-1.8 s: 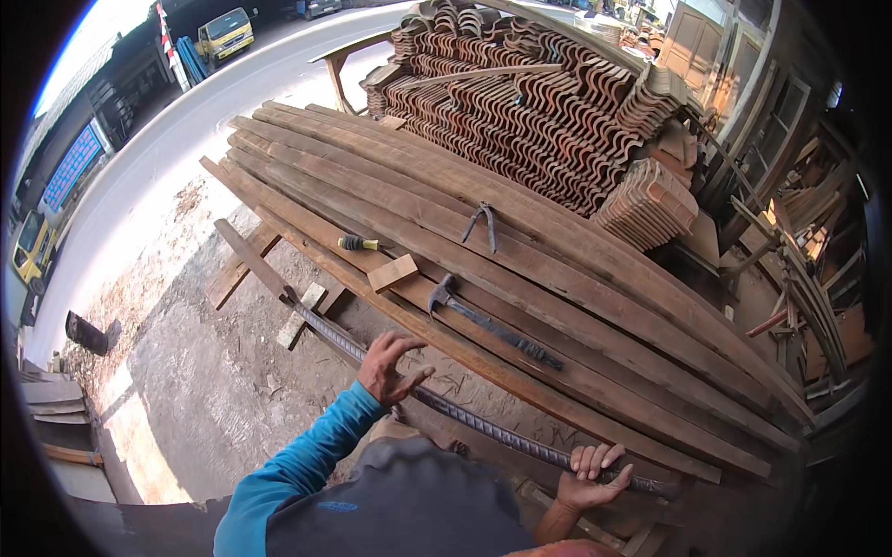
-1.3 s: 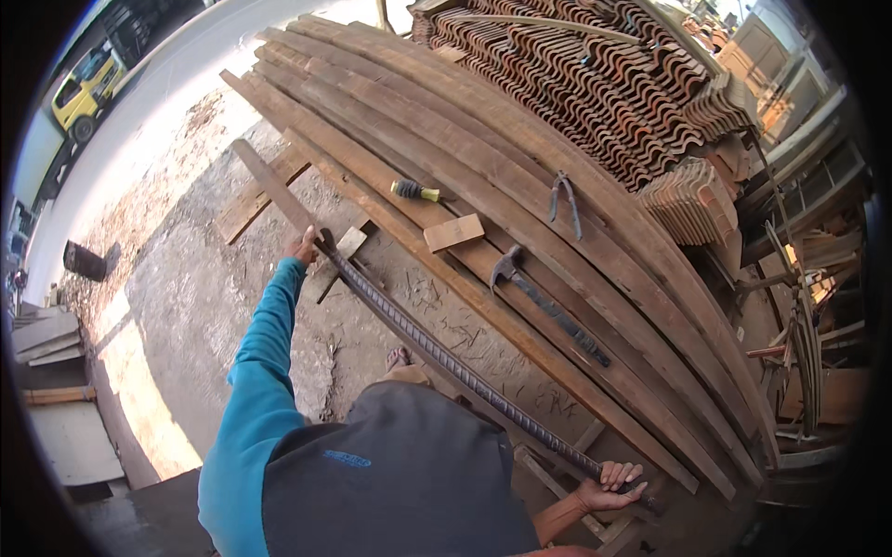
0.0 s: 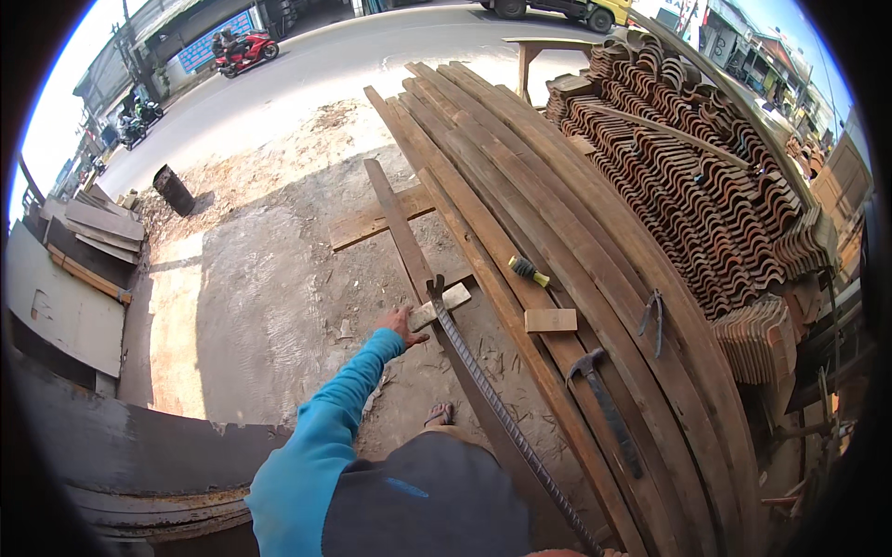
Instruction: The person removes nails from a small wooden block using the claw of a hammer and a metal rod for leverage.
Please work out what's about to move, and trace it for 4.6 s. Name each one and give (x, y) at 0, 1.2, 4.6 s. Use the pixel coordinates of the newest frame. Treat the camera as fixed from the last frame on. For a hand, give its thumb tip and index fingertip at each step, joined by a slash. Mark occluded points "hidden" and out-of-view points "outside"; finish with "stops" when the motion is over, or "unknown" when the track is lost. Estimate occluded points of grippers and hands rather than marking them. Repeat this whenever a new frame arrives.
long ribbed steel crowbar: (499, 411) (508, 441) outside
white-painted wooden block: (438, 306) (430, 329) (565, 459)
left hand: (427, 338)/(409, 308) (416, 357)/(404, 343) (508, 481)/(525, 475)

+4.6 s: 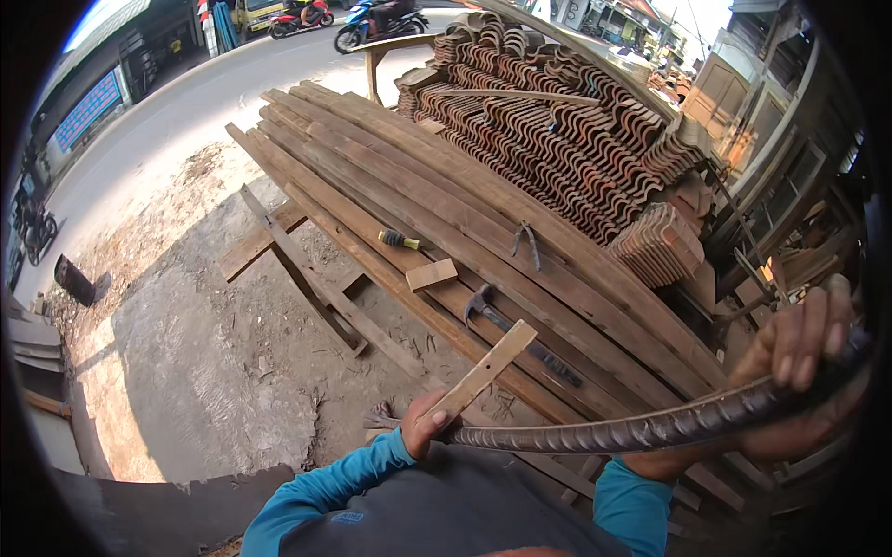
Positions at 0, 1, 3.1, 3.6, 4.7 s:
long ribbed steel crowbar: (585, 439) (328, 236) (304, 194) (329, 235) (344, 279)
white-painted wooden block: (481, 373) (278, 232) (289, 232) (289, 227) (279, 228)
left hand: (440, 415)/(458, 410) (279, 256)/(268, 248) (284, 255)/(272, 246) (283, 250)/(272, 242) (277, 253)/(263, 233)

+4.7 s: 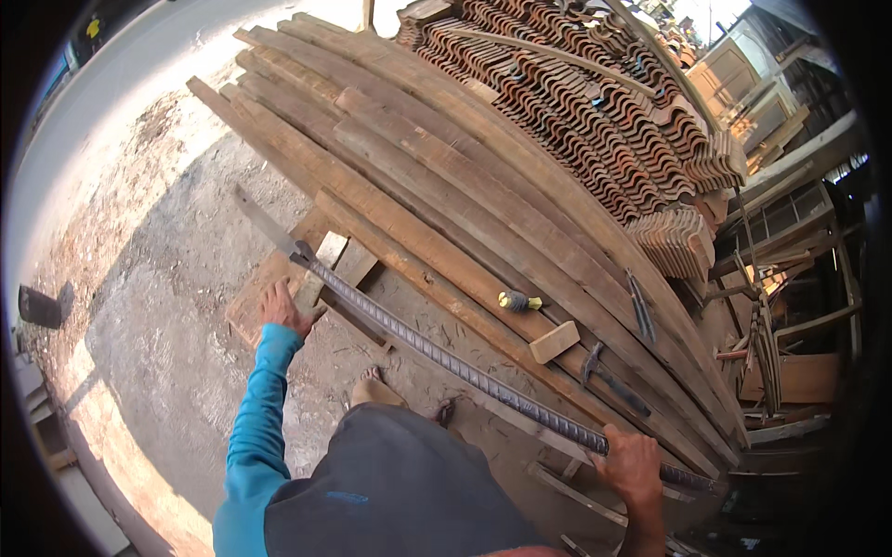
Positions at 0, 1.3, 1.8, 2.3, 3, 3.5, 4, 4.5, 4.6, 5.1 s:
long ribbed steel crowbar: (474, 377) (400, 406) (489, 499) (497, 543) outside outside (405, 553) outside outside hidden
white-painted wooden block: (319, 270) (340, 251) (401, 425) (404, 418) (349, 374) (395, 376) (437, 429) (548, 362) (566, 338) (580, 299)
left hand: (327, 311)/(294, 280) (309, 262)/(324, 235) (388, 449)/(377, 426) (405, 425)/(387, 418) (343, 382)/(329, 362) (387, 385)/(378, 361) (420, 440)/(422, 414) (521, 381)/(544, 359) (541, 354)/(566, 336) (565, 297)/(588, 285)
right hand: (591, 458)/(610, 445) (486, 510)/(493, 503) (526, 541)/(534, 531) outside outside outside outside (430, 548)/(437, 550) (449, 536)/(453, 537) (594, 451)/(609, 445)

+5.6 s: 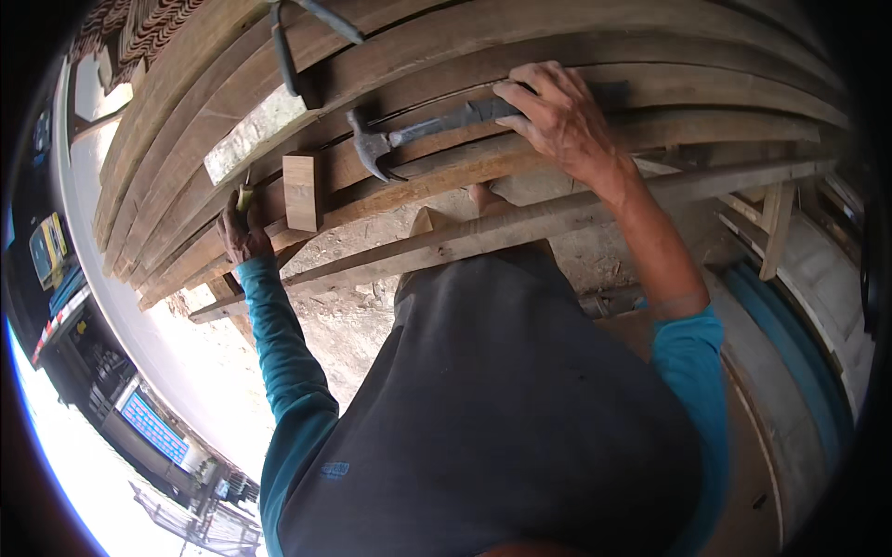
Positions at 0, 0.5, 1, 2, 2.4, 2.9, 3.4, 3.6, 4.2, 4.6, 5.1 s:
claw hammer: (467, 117) (519, 156) (528, 289) (557, 282) (501, 308) (281, 313) (294, 315) (353, 326) (429, 317) (371, 359) (289, 432)
yellow and black handled chisel: (245, 203) (283, 271) (376, 326) (334, 336) (316, 329) (356, 323) (335, 348) (312, 345) (291, 287) (302, 277) (312, 266)
left hand: (255, 205)/(234, 194) (303, 265)/(280, 265) (387, 322)/(363, 312) (326, 325)/(323, 319) (313, 315)/(313, 312) (352, 317)/(354, 315) (328, 343)/(331, 340) (307, 340)/(309, 330) (301, 280)/(288, 263) (326, 280)/(313, 258) (335, 274)/(326, 256)
right hand: (513, 121)/(506, 93) (578, 170)/(588, 146) (525, 297)/(539, 290) (546, 284)/(564, 281) (509, 311)/(521, 291) (302, 306)/(282, 284) (310, 305)/(294, 279) (376, 310)/(370, 278) (443, 309)/(463, 307) (396, 348)/(403, 334) (322, 398)/(307, 378)

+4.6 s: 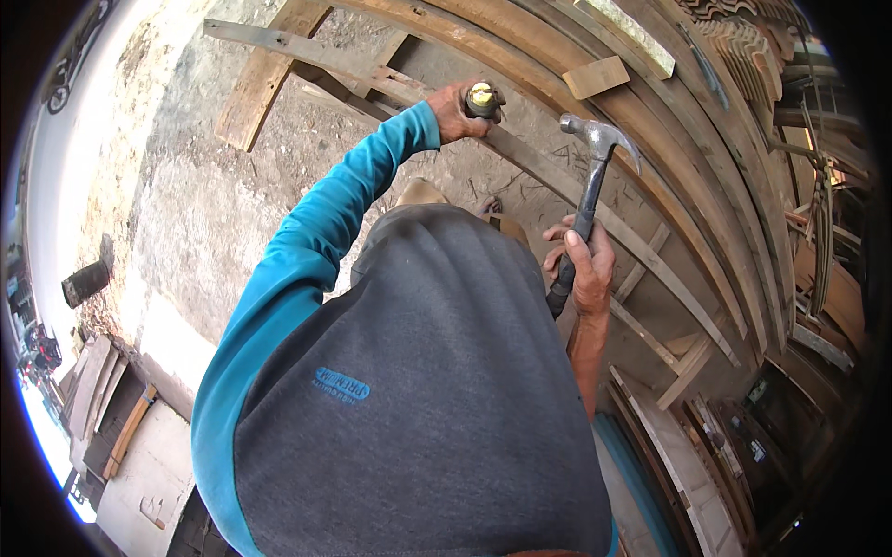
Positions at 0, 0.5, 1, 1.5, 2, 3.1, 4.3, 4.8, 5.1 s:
claw hammer: (585, 213) (640, 179) (575, 174) (563, 195) (659, 246) (711, 364) (592, 203) (543, 201) (735, 406)
yellow and black handled chisel: (482, 102) (493, 108) (509, 99) (506, 102) (502, 115) (504, 116) (500, 114) (507, 120) (501, 113)
left hand: (494, 128)/(500, 104) (492, 135)/(509, 116) (511, 133)/(527, 107) (507, 131)/(521, 102) (500, 141)/(512, 118) (503, 138)/(517, 111) (489, 128)/(509, 103) (523, 136)/(525, 118) (515, 131)/(510, 118)
right hand: (571, 229)/(567, 226) (576, 193)/(602, 161) (549, 183)/(568, 178) (543, 198)/(558, 199) (569, 210)/(589, 202) (690, 290)/(686, 275) (570, 209)/(579, 195) (539, 212)/(554, 213) (705, 297)/(704, 268)

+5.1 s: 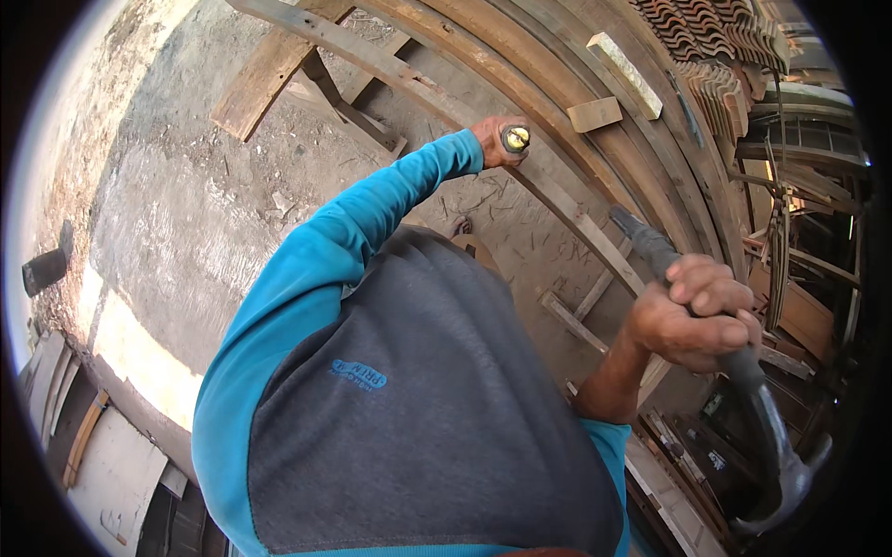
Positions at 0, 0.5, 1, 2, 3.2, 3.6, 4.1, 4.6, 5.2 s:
claw hammer: (739, 362) (573, 274) (569, 309) (569, 303) (593, 299) (689, 307) (745, 362) (749, 382) (598, 314)
yellow and black handled chisel: (514, 139) (512, 154) (534, 182) (563, 167) (605, 192) (605, 206) (602, 213) (599, 218) (608, 223)
left hand: (525, 158)/(521, 146) (524, 179)/(521, 159) (535, 183)/(535, 173) (579, 156)/(572, 149) (621, 214)/(609, 205) (614, 230)/(609, 216) (611, 233)/(608, 220) (607, 237)/(603, 224) (626, 195)/(619, 212)
right hand: (714, 291)/(709, 274) (561, 274)/(568, 279) (564, 304)/(567, 310) (563, 306)/(569, 307) (588, 301)/(586, 306) (667, 294)/(667, 291) (733, 328)/(728, 319) (742, 343)/(733, 338) (595, 310)/(591, 319)

